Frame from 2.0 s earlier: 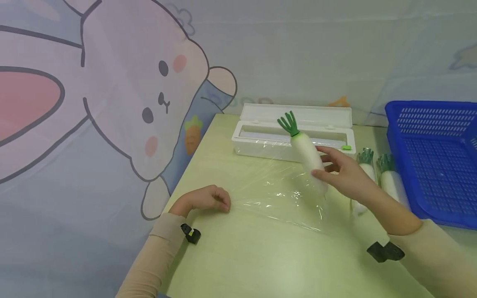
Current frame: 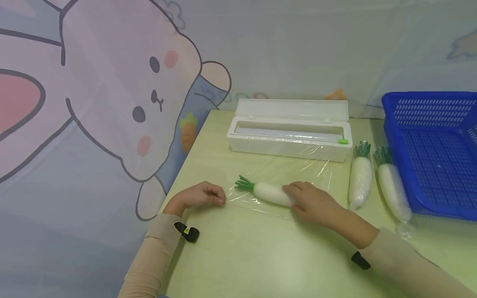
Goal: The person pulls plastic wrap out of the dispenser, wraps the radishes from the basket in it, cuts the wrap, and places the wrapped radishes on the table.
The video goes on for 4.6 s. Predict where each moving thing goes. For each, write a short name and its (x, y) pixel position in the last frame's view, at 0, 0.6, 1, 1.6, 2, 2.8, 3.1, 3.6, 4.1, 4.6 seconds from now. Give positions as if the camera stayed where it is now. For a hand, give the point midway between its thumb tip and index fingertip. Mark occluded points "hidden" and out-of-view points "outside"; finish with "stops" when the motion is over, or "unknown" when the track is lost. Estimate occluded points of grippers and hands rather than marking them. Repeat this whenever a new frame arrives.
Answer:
white radish with green top: (271, 193) (275, 194) (275, 194) (275, 194) (275, 194) (277, 187) stops
left hand: (223, 201) (223, 200) (223, 200) (222, 197) (223, 186) (227, 170) (230, 169) (231, 171) (227, 161) (239, 167)
right hand: (285, 194) (304, 222) (306, 223) (309, 216) (310, 207) (311, 192) (310, 192) (309, 194) (312, 186) (290, 186)

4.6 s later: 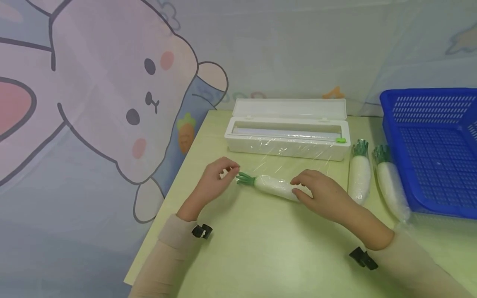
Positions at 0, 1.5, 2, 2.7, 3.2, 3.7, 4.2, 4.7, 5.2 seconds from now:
white radish with green top: (275, 187) (278, 177) (279, 173) (281, 164) (281, 164) (284, 172) stops
sheet of clear plastic wrap: (280, 172) (281, 168) (283, 166) (285, 159) (288, 159) (298, 164) (330, 178) stops
left hand: (237, 167) (250, 170) (252, 169) (253, 161) (255, 157) (264, 156) (300, 142) (335, 138) (336, 143)
right hand: (288, 186) (290, 176) (292, 173) (296, 164) (295, 164) (305, 164) (334, 138) stops

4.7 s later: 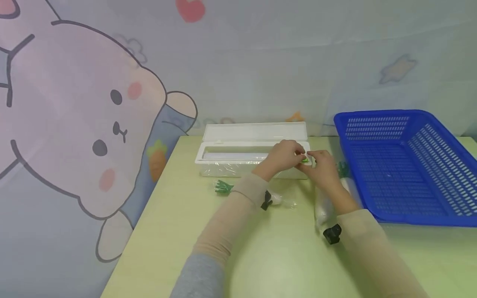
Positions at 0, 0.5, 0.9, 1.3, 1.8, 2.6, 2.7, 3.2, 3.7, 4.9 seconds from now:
sheet of clear plastic wrap: (282, 200) (282, 200) (282, 200) (282, 200) (282, 200) (242, 179) (242, 180) (245, 180) (249, 181) (248, 192)
green sliding cutter: (305, 160) hidden hidden hidden hidden hidden hidden hidden hidden (199, 157)
left hand: (299, 155) (301, 160) (293, 160) (229, 159) (203, 157) (212, 160) (212, 160) (212, 160) (212, 161) (205, 186)
right hand: (297, 158) (297, 158) (297, 160) (296, 159) (296, 160) (291, 163) (290, 163) (290, 165) (292, 167) (289, 198)

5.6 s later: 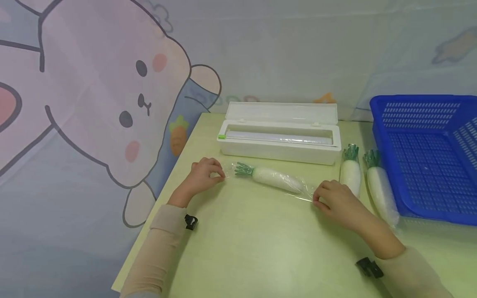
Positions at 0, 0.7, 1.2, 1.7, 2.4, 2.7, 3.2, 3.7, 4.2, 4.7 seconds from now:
white radish with green top: (273, 178) (272, 179) (272, 179) (273, 176) (272, 174) (272, 178) (259, 202) (265, 210) (268, 172) hidden
sheet of clear plastic wrap: (273, 181) (274, 180) (274, 179) (275, 178) (275, 175) (274, 179) (260, 203) (265, 212) (270, 173) hidden
left hand: (223, 178) (229, 176) (229, 175) (229, 161) (235, 164) (234, 162) (247, 156) (257, 160) (229, 156) unknown
right hand: (308, 200) (308, 194) (306, 194) (309, 179) (300, 185) (298, 190) (270, 236) (276, 240) (298, 184) unknown

